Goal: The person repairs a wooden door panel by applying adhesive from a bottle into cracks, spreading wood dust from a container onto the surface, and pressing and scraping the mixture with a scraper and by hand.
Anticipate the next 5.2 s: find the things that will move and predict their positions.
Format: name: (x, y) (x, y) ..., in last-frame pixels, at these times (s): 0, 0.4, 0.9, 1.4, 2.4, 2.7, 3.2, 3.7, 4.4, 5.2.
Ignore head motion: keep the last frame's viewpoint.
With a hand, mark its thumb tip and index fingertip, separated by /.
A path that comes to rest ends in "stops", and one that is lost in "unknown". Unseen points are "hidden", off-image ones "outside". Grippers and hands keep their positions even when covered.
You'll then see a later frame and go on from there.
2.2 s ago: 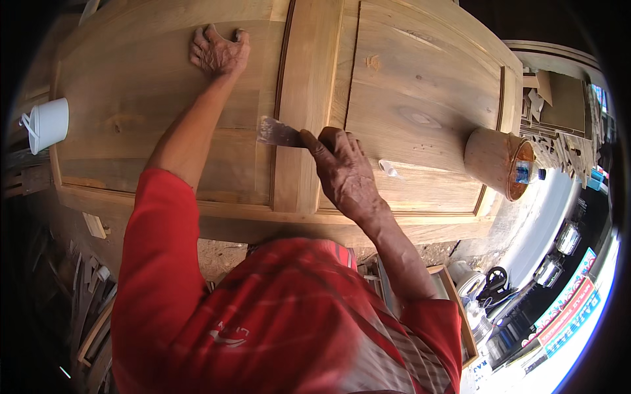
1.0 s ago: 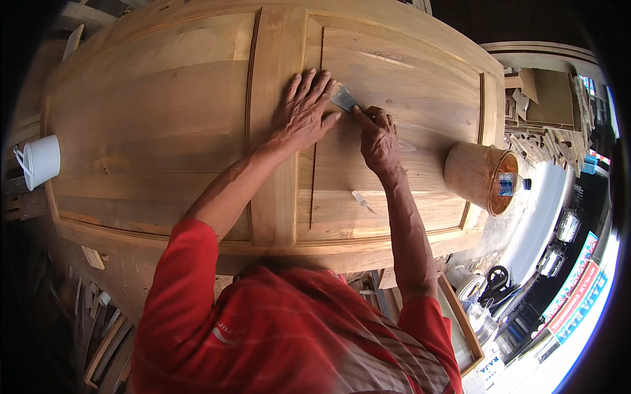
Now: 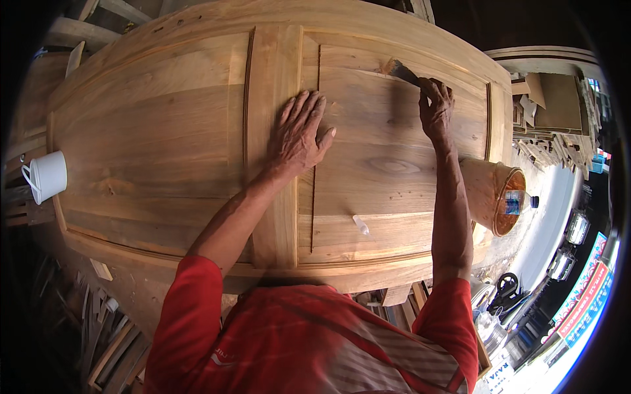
metal scraper with wooden handle: (413, 79) (421, 93) (427, 99) stops
right hand: (423, 91)/(420, 79) (424, 112)/(429, 95) (373, 90)/(382, 68) (377, 89)/(390, 67) (373, 82)/(388, 61) (366, 89)/(379, 65) (373, 84)/(389, 62) (371, 88)/(385, 66) (373, 80)/(391, 60) (376, 85)/(393, 65)

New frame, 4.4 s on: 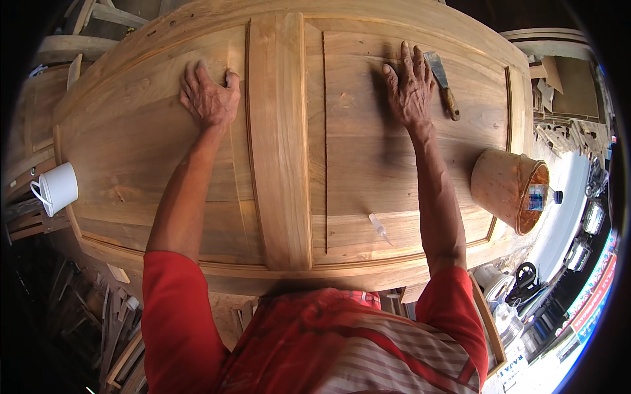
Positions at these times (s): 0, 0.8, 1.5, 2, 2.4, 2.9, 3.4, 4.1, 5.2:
left hand: (230, 72)/(199, 61) (228, 72)/(199, 59) (228, 72)/(198, 60) (227, 72)/(197, 61) (227, 73)/(196, 61) (228, 73)/(198, 62) (227, 75)/(196, 63) (223, 81)/(196, 67) (219, 86)/(193, 69)
right hand: (385, 67)/(402, 44) (388, 72)/(405, 50) (379, 73)/(401, 50) (368, 80)/(385, 53) (380, 73)/(405, 49) (372, 77)/(394, 52) (381, 75)/(409, 55) (417, 80)/(425, 67) (407, 78)/(416, 66)

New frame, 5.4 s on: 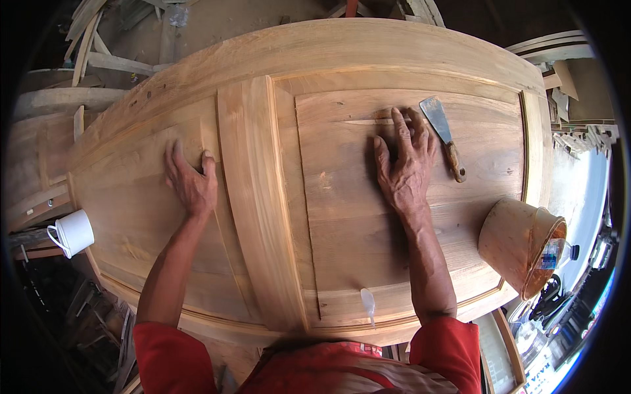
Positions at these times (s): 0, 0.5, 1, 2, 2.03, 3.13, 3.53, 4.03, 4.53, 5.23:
small white glue bottle: (368, 302) (368, 302) (368, 302) (368, 302) (368, 302) (368, 302) (368, 304) (420, 241) (426, 167) (429, 146)
right hand: (381, 140)/(396, 112) (370, 141)/(384, 105) (371, 141)/(379, 112) (371, 139)/(383, 109) (371, 139)/(384, 109) (414, 260)/(422, 238) (360, 297)/(372, 277) (408, 228)/(419, 207) (433, 164)/(426, 159) (440, 139)/(431, 142)

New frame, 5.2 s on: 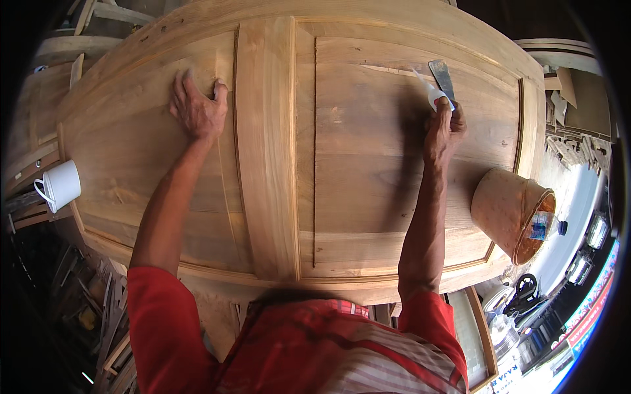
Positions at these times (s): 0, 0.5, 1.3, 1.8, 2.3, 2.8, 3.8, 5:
small white glue bottle: (436, 97) (434, 93) (432, 92) (430, 93) (428, 92) (426, 93) (424, 92) (420, 92)
right hand: (444, 96)/(435, 99) (441, 96)/(433, 97) (439, 95)/(433, 96) (438, 93)/(433, 94) (434, 92)/(430, 95) (434, 94)/(429, 96) (432, 93)/(427, 98) (428, 93)/(424, 95)

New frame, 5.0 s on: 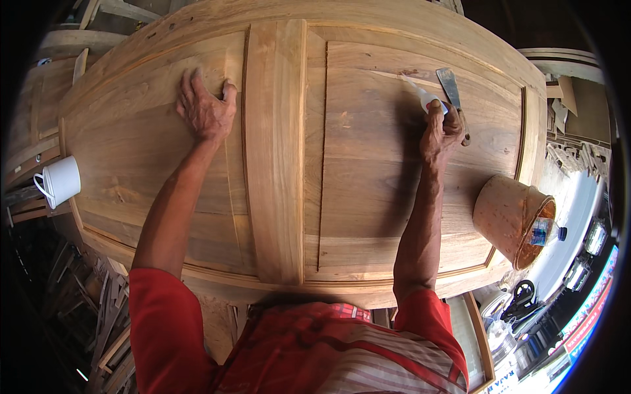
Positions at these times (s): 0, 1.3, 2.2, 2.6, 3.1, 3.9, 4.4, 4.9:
small white glue bottle: (429, 100) (424, 99) (425, 98) (442, 108) (391, 202) stops
right hand: (435, 101)/(430, 103) (430, 97)/(425, 107) (431, 97)/(426, 101) (443, 113)/(439, 107) (382, 205)/(392, 191) (407, 204)/(413, 190) (374, 87)/(372, 60) (376, 82)/(371, 57)

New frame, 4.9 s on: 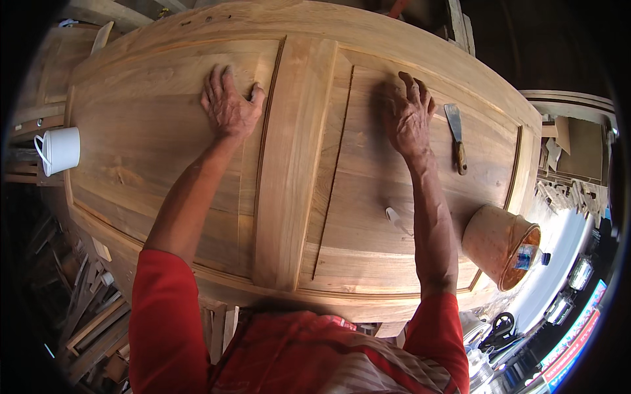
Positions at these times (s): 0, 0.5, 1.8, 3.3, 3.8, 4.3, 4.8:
left hand: (255, 87)/(228, 67) (253, 86)/(224, 67) (246, 81)/(217, 63) (231, 65)/(205, 52) (210, 113)/(199, 98) (257, 285)/(228, 269) (265, 281)/(235, 264)
right hand: (389, 108)/(389, 84) (433, 132)/(437, 129) (434, 213)/(437, 218) (424, 197)/(432, 201) (423, 197)/(434, 203) (429, 189)/(443, 186) (398, 224)/(426, 214)

